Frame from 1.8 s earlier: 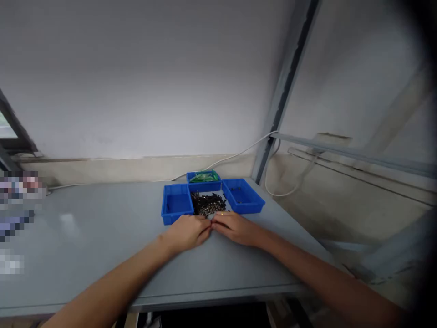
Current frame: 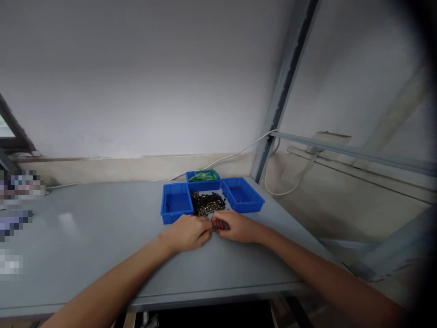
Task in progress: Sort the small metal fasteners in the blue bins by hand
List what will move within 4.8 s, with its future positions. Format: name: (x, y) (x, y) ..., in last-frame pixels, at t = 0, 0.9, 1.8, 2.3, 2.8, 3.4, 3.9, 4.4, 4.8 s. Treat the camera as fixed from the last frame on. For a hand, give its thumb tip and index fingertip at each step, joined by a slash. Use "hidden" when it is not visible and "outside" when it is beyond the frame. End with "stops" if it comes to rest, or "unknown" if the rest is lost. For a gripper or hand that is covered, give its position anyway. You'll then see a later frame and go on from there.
right hand: (219, 230)/(218, 231) (213, 229)/(218, 233) (215, 228)/(213, 230) (212, 230)/(215, 233) (216, 231)/(217, 235) (217, 227)/(217, 234) (218, 230)/(219, 235) (227, 226)/(227, 227) (216, 228)/(218, 233)

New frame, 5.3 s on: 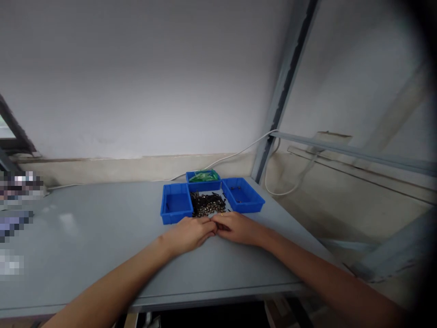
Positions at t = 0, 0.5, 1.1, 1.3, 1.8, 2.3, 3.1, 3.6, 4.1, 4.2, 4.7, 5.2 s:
left hand: (211, 234)/(213, 236) (214, 231)/(215, 229) (212, 228)/(212, 227) (211, 227)/(211, 226) (211, 224)/(208, 225) (210, 227)/(209, 225) (210, 226)/(209, 226) (210, 224)/(209, 225) (209, 227)/(208, 227) stops
right hand: (215, 232)/(215, 234) (213, 228)/(211, 234) (213, 226)/(210, 232) (213, 225)/(208, 229) (213, 225)/(210, 230) (213, 225)/(209, 229) (213, 227)/(210, 232) (214, 223)/(222, 233) (215, 223)/(220, 228) (215, 223)/(220, 229) (214, 226)/(217, 230) (218, 229)/(219, 232)

